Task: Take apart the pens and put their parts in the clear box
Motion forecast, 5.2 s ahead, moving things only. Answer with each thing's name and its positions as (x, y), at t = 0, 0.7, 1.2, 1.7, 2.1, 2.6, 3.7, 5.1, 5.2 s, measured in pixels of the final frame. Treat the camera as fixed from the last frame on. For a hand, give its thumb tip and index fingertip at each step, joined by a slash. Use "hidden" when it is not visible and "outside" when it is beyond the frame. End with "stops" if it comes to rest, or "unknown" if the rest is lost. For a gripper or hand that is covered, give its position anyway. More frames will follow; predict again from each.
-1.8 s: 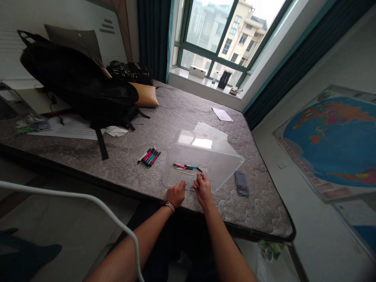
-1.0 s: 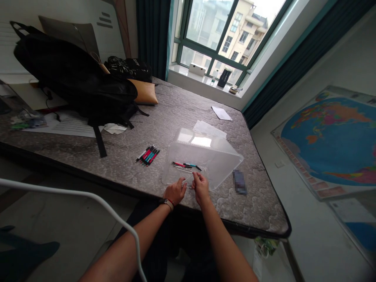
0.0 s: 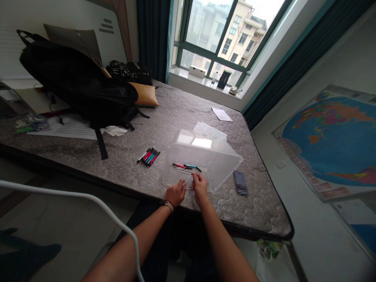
right hand: (194, 173)/(193, 175) (206, 175)/(204, 171) (199, 168)/(201, 168) (187, 177)/(188, 176) (187, 178)/(186, 177) (185, 178)/(188, 182) (187, 179)/(190, 178) (190, 182)/(188, 179) (190, 182)/(187, 179)

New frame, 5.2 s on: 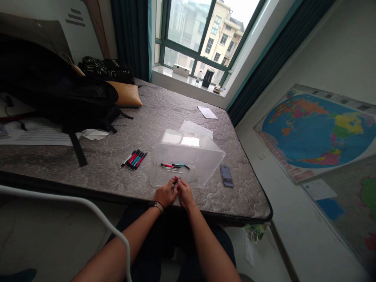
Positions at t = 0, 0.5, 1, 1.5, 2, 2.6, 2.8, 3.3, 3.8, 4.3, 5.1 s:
white pen with black grip: (175, 184) (174, 187) (176, 183) (166, 182) (120, 170) (122, 155) (121, 154) (118, 151) stops
red pen barrel: (167, 165) (167, 165) (167, 165) (167, 165) (167, 165) (167, 165) (167, 165) (167, 165) (170, 164) (172, 162) (171, 186)
left hand: (176, 187)/(175, 182) (176, 187)/(176, 185) (176, 186)/(175, 186) (170, 184)/(171, 182) (130, 173)/(128, 170) (132, 154)/(128, 155) (128, 160)/(124, 155) (181, 182)/(185, 181) (172, 164)/(173, 165) (173, 164)/(174, 163) (173, 188)/(170, 190)
right hand: (178, 180)/(176, 178) (179, 181)/(177, 180) (179, 183)/(175, 185) (193, 192)/(192, 193) stops

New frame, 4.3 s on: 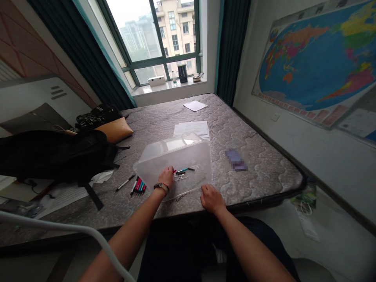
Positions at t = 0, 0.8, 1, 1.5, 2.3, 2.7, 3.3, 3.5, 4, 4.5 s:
red pen barrel: (174, 172) (181, 195) stops
black pen grip section: (191, 169) (191, 169) (191, 169) (190, 169) (184, 194) (182, 196) (181, 197) (180, 196) hidden hidden
left hand: (173, 174)/(175, 172) (181, 196)/(180, 200) stops
right hand: (204, 195)/(202, 192) (204, 195)/(203, 193) (197, 187)/(196, 187) (196, 167)/(195, 167) (180, 196)/(180, 195) (176, 197)/(176, 198) (176, 198)/(175, 199) (175, 198)/(174, 197) (180, 178)/(182, 178) (183, 177)/(184, 179)

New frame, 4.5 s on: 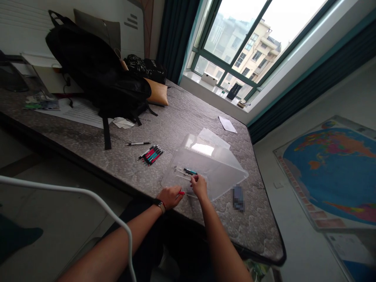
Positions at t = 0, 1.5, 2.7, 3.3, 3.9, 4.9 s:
thin white ink refill: (184, 178) (182, 188) (189, 195) (190, 195) (189, 194) hidden
right hand: (192, 179)/(191, 180) (183, 194)/(181, 191) (196, 198)/(194, 196) (198, 196)/(194, 194) (182, 196)/(184, 188) (192, 178)/(190, 177)

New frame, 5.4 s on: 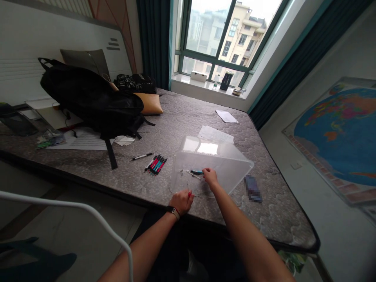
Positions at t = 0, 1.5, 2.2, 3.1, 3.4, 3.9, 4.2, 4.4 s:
right hand: (204, 170)/(200, 170) (195, 182)/(194, 182) (192, 185)/(192, 184) (194, 185)/(194, 185) (193, 186)/(193, 186) (192, 191)/(191, 189) (196, 190)/(196, 187) (206, 179)/(205, 176)

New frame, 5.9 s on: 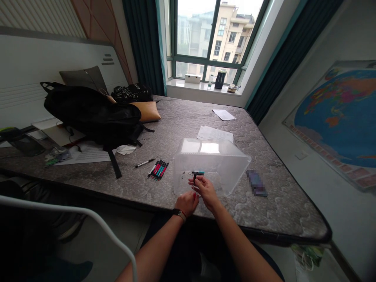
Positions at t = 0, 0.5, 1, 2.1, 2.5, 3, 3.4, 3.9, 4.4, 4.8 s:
black pen grip section: (194, 178) (194, 177) (194, 177) (194, 187) stops
right hand: (196, 180)/(195, 179) (196, 179)/(195, 179) (196, 179)/(194, 179) (194, 190)/(192, 187) (194, 190)/(190, 189) stops

